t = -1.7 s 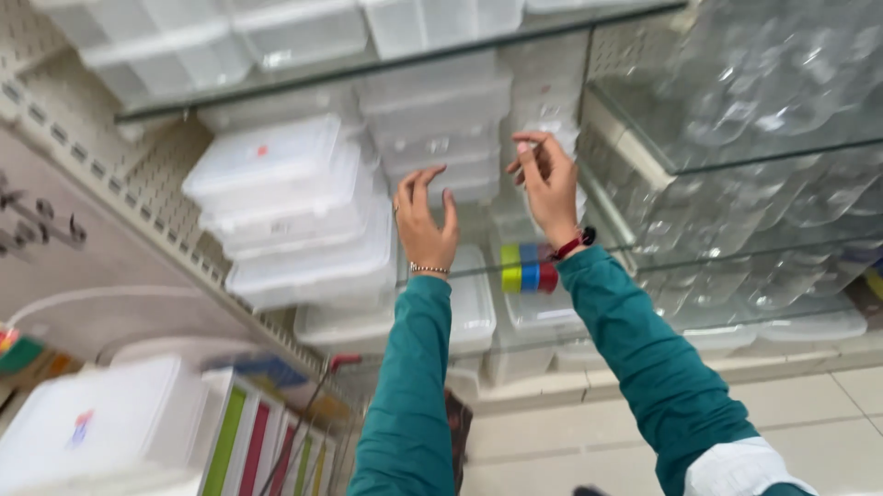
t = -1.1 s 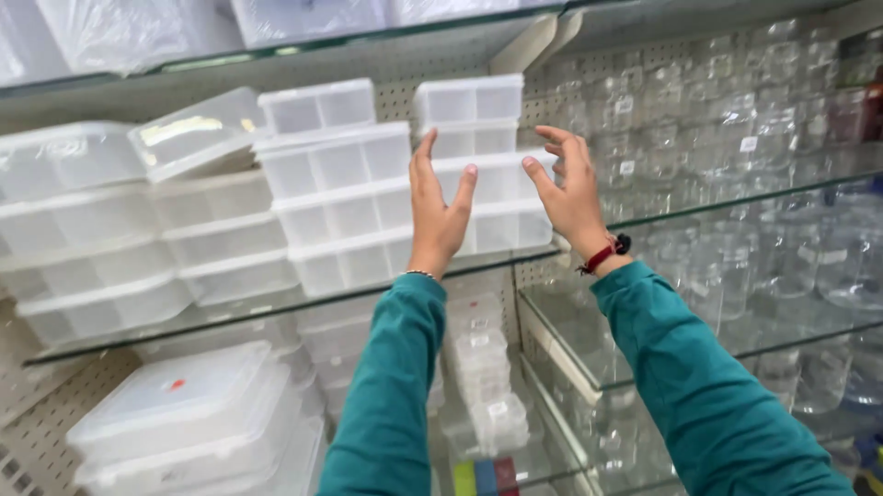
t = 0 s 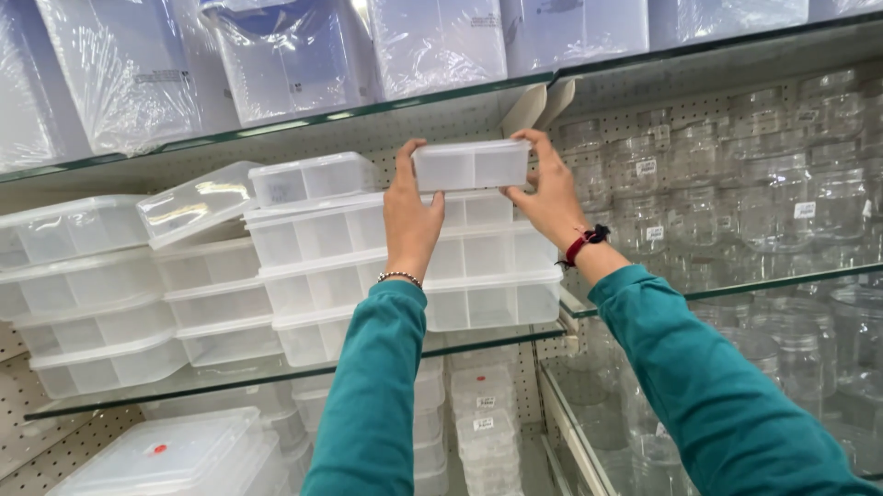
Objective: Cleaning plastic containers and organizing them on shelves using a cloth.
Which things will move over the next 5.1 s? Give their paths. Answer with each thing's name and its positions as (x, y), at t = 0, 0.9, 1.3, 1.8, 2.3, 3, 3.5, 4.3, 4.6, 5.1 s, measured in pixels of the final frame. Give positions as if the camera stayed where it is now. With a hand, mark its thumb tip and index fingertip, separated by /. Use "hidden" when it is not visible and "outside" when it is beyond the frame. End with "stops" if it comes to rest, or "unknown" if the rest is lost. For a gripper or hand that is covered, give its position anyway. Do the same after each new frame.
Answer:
small clear divided container: (470, 165) (313, 376) outside outside outside hidden hidden hidden hidden hidden
stacked pair of clear containers, small on large: (483, 237) (483, 237) (483, 237) (483, 237) (483, 237) (483, 237) (483, 237) (526, 238) (529, 237) (553, 199)
left hand: (441, 194)/(419, 140) (259, 410)/(256, 367) outside outside outside outside/(358, 477) (498, 287)/(475, 247) (511, 273)/(490, 198) (506, 266)/(497, 215) (524, 202)/(465, 171)
right hand: (504, 190)/(515, 137) (394, 371)/(400, 320) outside outside outside (423, 475)/(426, 449) (545, 284)/(557, 252) (548, 258)/(573, 229) (547, 252)/(572, 231) (584, 209)/(618, 185)

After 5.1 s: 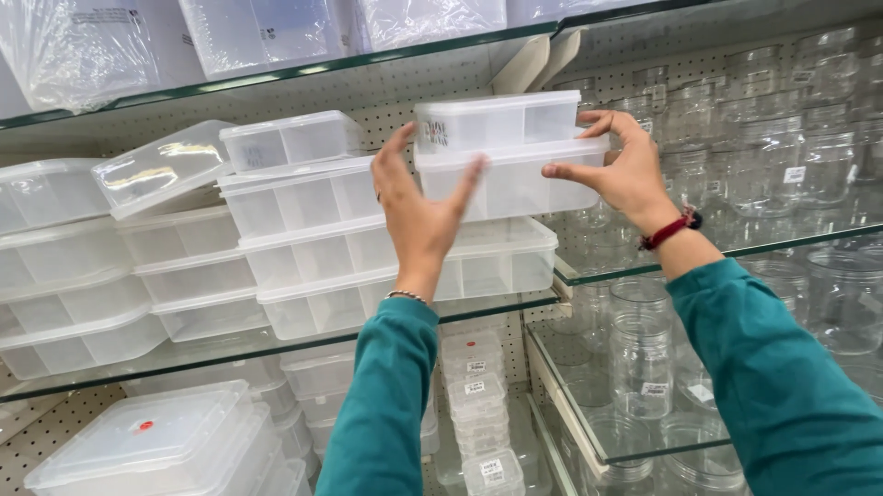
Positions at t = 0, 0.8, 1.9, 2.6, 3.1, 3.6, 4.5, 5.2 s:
stacked pair of clear containers, small on large: (508, 158) (498, 334) outside outside outside outside stops
large clear divided container: (494, 262) hidden hidden hidden hidden hidden (509, 225) (522, 192)
left hand: (478, 162)/(410, 128) (363, 254)/(382, 291) outside outside outside outside (493, 267)/(488, 212) (505, 266)/(503, 214)
right hand: (548, 169)/(585, 141) (576, 388)/(641, 358) outside outside outside outside (540, 247)/(551, 196) (544, 256)/(556, 214)

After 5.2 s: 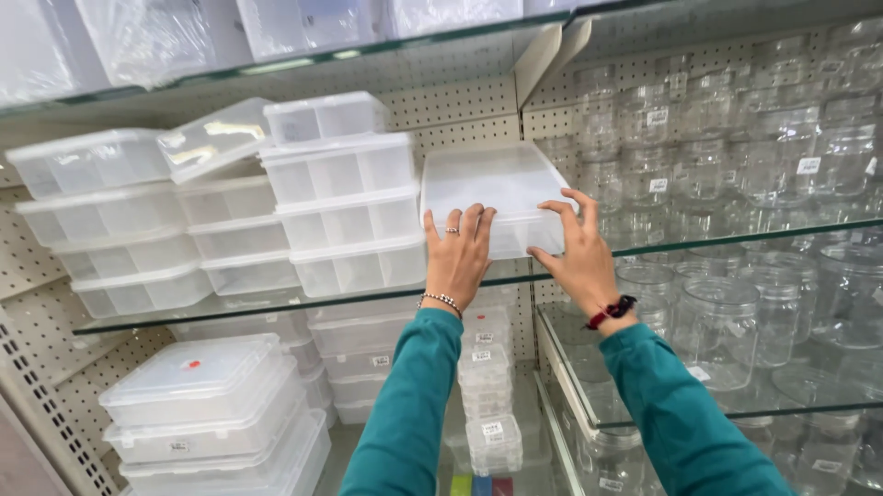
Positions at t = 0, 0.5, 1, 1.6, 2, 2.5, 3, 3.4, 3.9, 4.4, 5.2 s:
large clear divided container: (494, 200) (425, 289) outside outside outside outside outside outside hidden hidden hidden
dark red patterned cloth: outside outside outside outside outside outside outside (491, 353) (478, 311) (487, 305) (485, 298)
left hand: (489, 259)/(489, 208) (470, 335)/(454, 287) (164, 476)/(194, 424) outside outside outside outside (415, 325)/(414, 281) (428, 310)/(418, 278) (421, 329)/(409, 282) (410, 316)/(400, 292)
right hand: (528, 255)/(544, 212) (650, 266)/(606, 232) (421, 451)/(406, 418) outside outside outside outside (486, 291)/(493, 272) (442, 270)/(448, 256) (424, 265)/(419, 248) (425, 265)/(422, 249)

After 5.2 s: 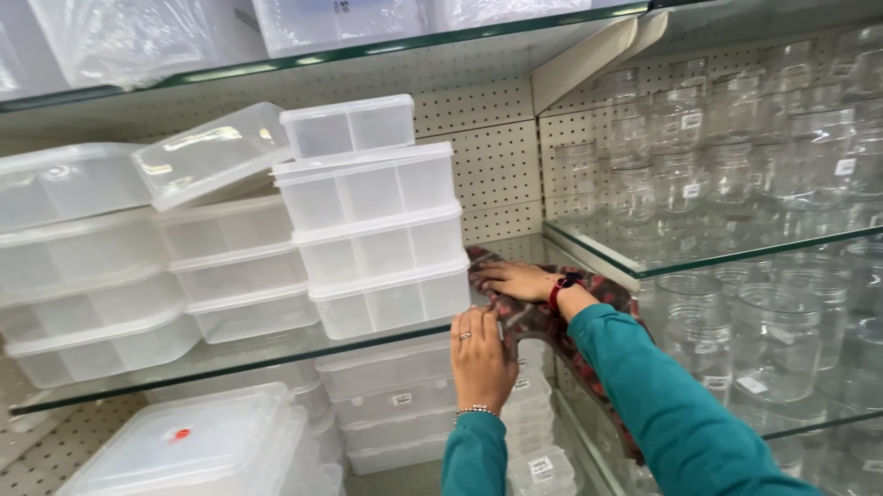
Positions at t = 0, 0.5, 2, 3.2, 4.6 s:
dark red patterned cloth: (552, 314) (550, 305) (585, 313) (606, 331) (574, 292)
left hand: (506, 335)/(494, 312) (509, 298)/(491, 284) (515, 302)/(497, 281) (512, 293)/(495, 273) (527, 305)/(512, 275)
right hand: (489, 287)/(479, 273) (487, 277)/(469, 272) (541, 264)/(547, 249) (567, 281)/(566, 266) (537, 256)/(537, 242)

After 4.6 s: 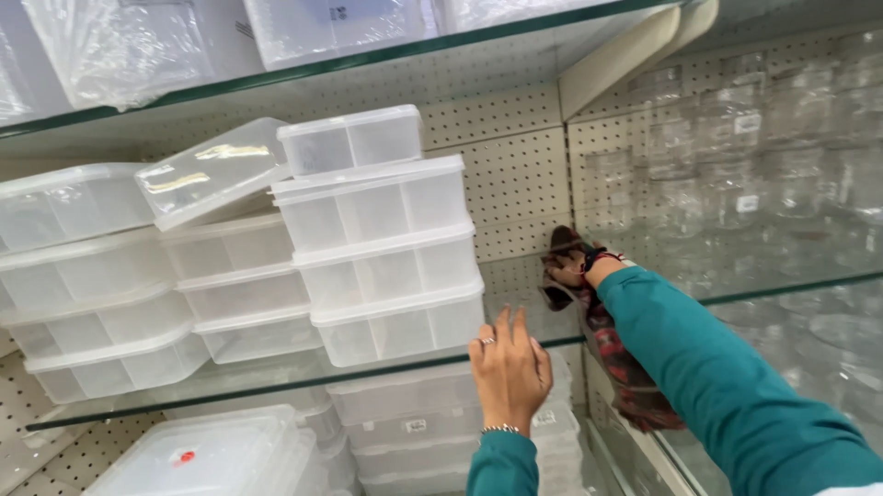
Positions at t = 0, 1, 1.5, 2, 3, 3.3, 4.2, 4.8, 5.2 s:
dark red patterned cloth: (596, 320) (612, 396) (604, 412) outside outside outside outside outside outside
left hand: (531, 343)/(518, 306) (528, 352)/(509, 303) (510, 399)/(505, 349) outside outside outside outside outside outside
right hand: (558, 277)/(559, 261) (556, 351)/(540, 309) (579, 349)/(560, 342) outside outside outside outside outside outside

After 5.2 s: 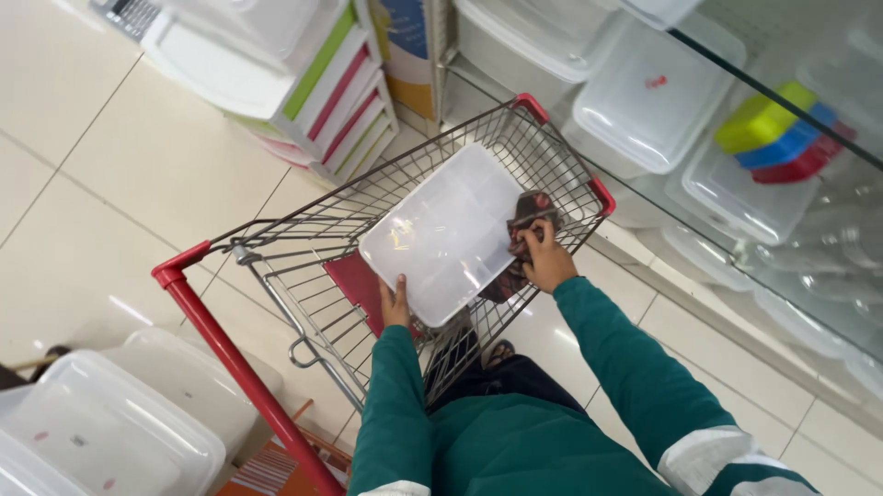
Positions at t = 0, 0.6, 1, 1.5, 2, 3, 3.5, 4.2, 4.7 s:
large clear divided container: (444, 234) (500, 271) (537, 309) (586, 310) (636, 295) (692, 299) (746, 324) (741, 314) (741, 312)
dark red patterned cloth: (524, 237) (572, 316) (610, 383) (648, 389) (699, 377) (714, 365) (804, 331) (796, 309) (846, 322)
wire shopping cart with red handle: (421, 262) (471, 281) (517, 310) (567, 310) (620, 299) (635, 295) stops
left hand: (404, 277)/(382, 268) (443, 278)/(430, 268) (480, 298)/(458, 314) (522, 292)/(508, 294) (561, 274)/(544, 274) (659, 244)/(629, 224) (642, 314)/(674, 260) (659, 314)/(672, 264) (638, 315)/(657, 264)
right hand: (526, 266)/(520, 235) (565, 339)/(576, 309) (592, 404)/(609, 382) (626, 404)/(647, 386) (674, 391)/(698, 374) (707, 383)/(718, 365) (759, 332)/(770, 323) (740, 303)/(763, 282) (785, 316)/(818, 294)

